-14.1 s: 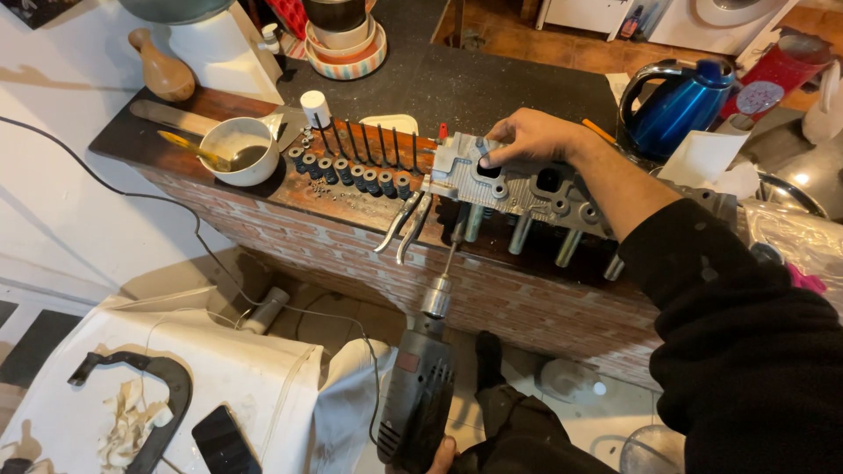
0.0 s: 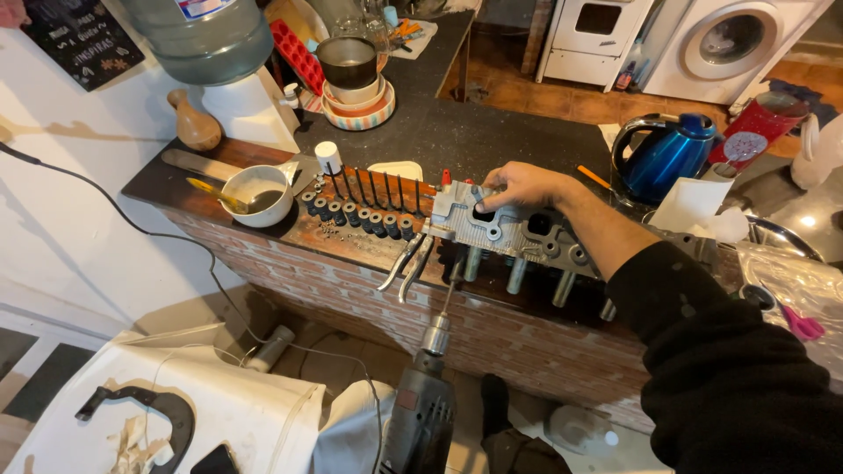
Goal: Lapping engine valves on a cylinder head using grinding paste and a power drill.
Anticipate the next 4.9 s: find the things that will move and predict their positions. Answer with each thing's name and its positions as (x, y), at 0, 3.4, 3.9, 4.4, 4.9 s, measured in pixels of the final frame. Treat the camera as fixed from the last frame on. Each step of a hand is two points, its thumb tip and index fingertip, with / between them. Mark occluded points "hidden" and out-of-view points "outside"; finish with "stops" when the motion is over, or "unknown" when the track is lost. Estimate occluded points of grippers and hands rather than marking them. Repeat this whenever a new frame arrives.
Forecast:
corded power drill with hose-tipped shaft: hidden outside outside (155, 469) (155, 469)

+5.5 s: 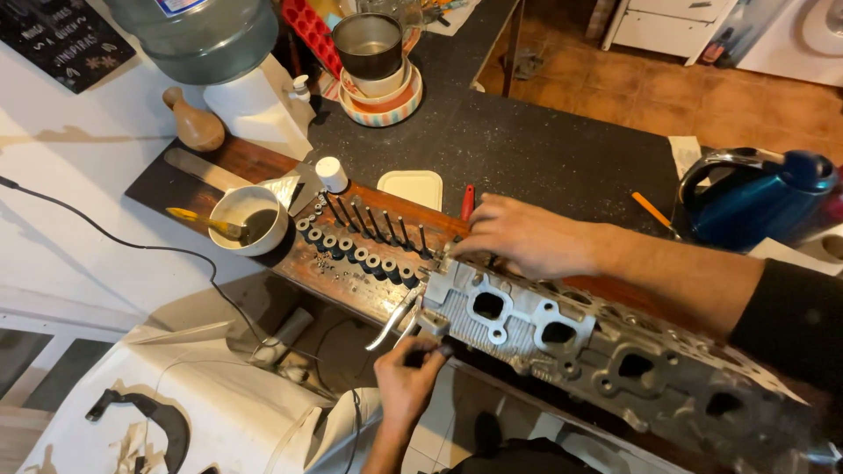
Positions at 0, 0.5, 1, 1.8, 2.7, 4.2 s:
yellow-handled paintbrush: (204, 221) (204, 221) (204, 221) (224, 238) (196, 245) (202, 238)
dark engine valve: hidden hidden (492, 259) (274, 204) (271, 224) (265, 240)
left hand: (447, 352)/(437, 349) (421, 380)/(415, 381) (419, 390)/(412, 388) (237, 240)/(228, 238) (197, 239)/(201, 240) (207, 233)/(209, 232)
right hand: (512, 261)/(457, 253) (500, 251)/(445, 248) (516, 234)/(470, 232) (276, 211)/(281, 202) (274, 227)/(276, 222) (277, 235)/(272, 231)

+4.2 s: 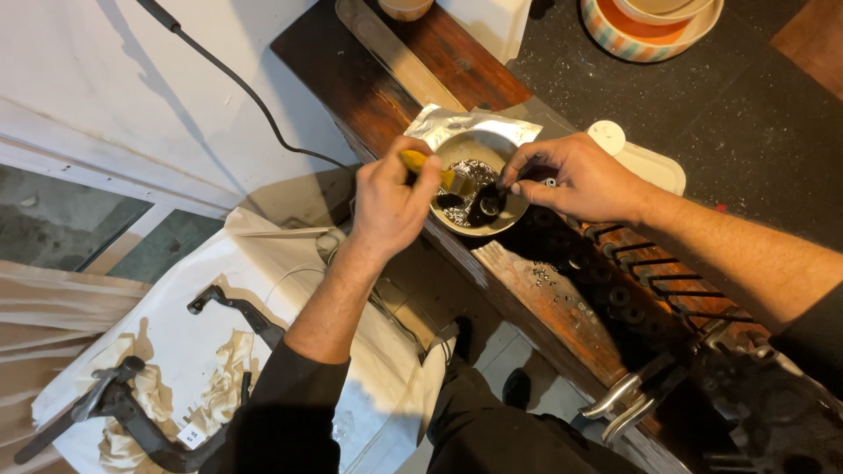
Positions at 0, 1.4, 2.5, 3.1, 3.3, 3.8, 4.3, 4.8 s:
yellow-handled paintbrush: (435, 171) (437, 181) (460, 195) (463, 188) (464, 189) (451, 184) (425, 190) (427, 207)
dark engine valve: (498, 192) (518, 170) (515, 169) (510, 169) (510, 170) (506, 176) (522, 163) (536, 168)
left hand: (439, 163)/(438, 160) (434, 169)/(436, 169) (456, 185)/(456, 184) (459, 182)/(458, 182) (458, 181)/(459, 179) (447, 178)/(446, 177) (403, 188)/(397, 181) (384, 220)/(375, 207)
right hand: (520, 193)/(513, 184) (519, 167)/(501, 166) (514, 147)/(521, 170) (508, 152)/(525, 177) (509, 155)/(526, 179) (514, 157)/(525, 178) (536, 151)/(520, 152) (553, 173)/(530, 171)

